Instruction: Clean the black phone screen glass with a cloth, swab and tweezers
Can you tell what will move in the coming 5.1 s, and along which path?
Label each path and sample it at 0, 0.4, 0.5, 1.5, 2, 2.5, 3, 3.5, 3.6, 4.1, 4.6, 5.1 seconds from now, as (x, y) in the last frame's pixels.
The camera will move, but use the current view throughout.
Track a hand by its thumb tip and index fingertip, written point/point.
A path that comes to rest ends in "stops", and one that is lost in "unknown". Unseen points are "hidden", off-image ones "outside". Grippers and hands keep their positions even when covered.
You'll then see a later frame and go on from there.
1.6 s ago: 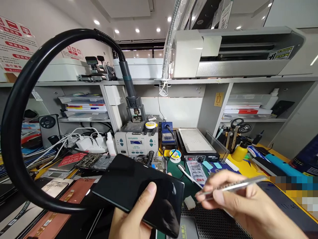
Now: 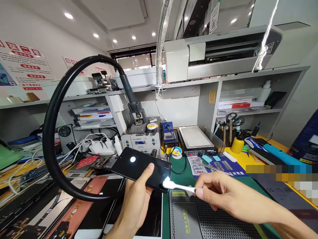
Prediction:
black phone screen: (141, 170) (140, 170) (140, 170) (142, 172) (143, 171) (142, 171) (141, 170) (142, 171) (142, 171) (141, 170) (143, 176) (140, 178)
white toothbrush-like swab: (191, 190) (198, 162) (198, 161) (188, 191) (194, 170) (185, 202) (189, 197) (192, 186) (193, 179) (197, 173) (199, 180) (200, 174)
left hand: (155, 162)/(149, 153) (153, 163)/(141, 151) (153, 163)/(139, 151) (154, 165)/(141, 150) (156, 169)/(146, 154) unknown
right hand: (194, 190)/(201, 203) (198, 164)/(204, 177) (199, 163)/(205, 176) (187, 187)/(194, 201) (193, 170)/(200, 185) (186, 200)/(192, 212) (188, 198)/(197, 211) (190, 186)/(198, 201) (193, 178)/(200, 194) (197, 173)/(207, 189) (199, 181)/(206, 194) (199, 173)/(214, 189)

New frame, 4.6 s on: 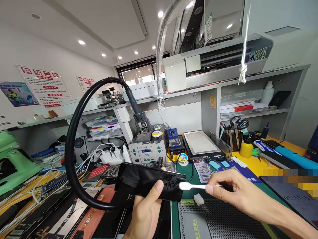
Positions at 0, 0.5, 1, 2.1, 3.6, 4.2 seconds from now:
black phone screen: (150, 183) (148, 185) (143, 186) (152, 189) (156, 177) (157, 179)
white toothbrush-like swab: (206, 187) (206, 181) (198, 177) (194, 196) (194, 182) (189, 199)
left hand: (159, 179)/(162, 168) (160, 182)/(161, 168) (161, 180)/(162, 175) (166, 188)/(170, 182) (156, 167)/(160, 165) (157, 165)/(165, 165)
right hand: (205, 187)/(215, 201) (204, 179)/(221, 196) (196, 178)/(209, 198) (193, 195)/(211, 219) (196, 183)/(207, 200) (192, 205)/(202, 218)

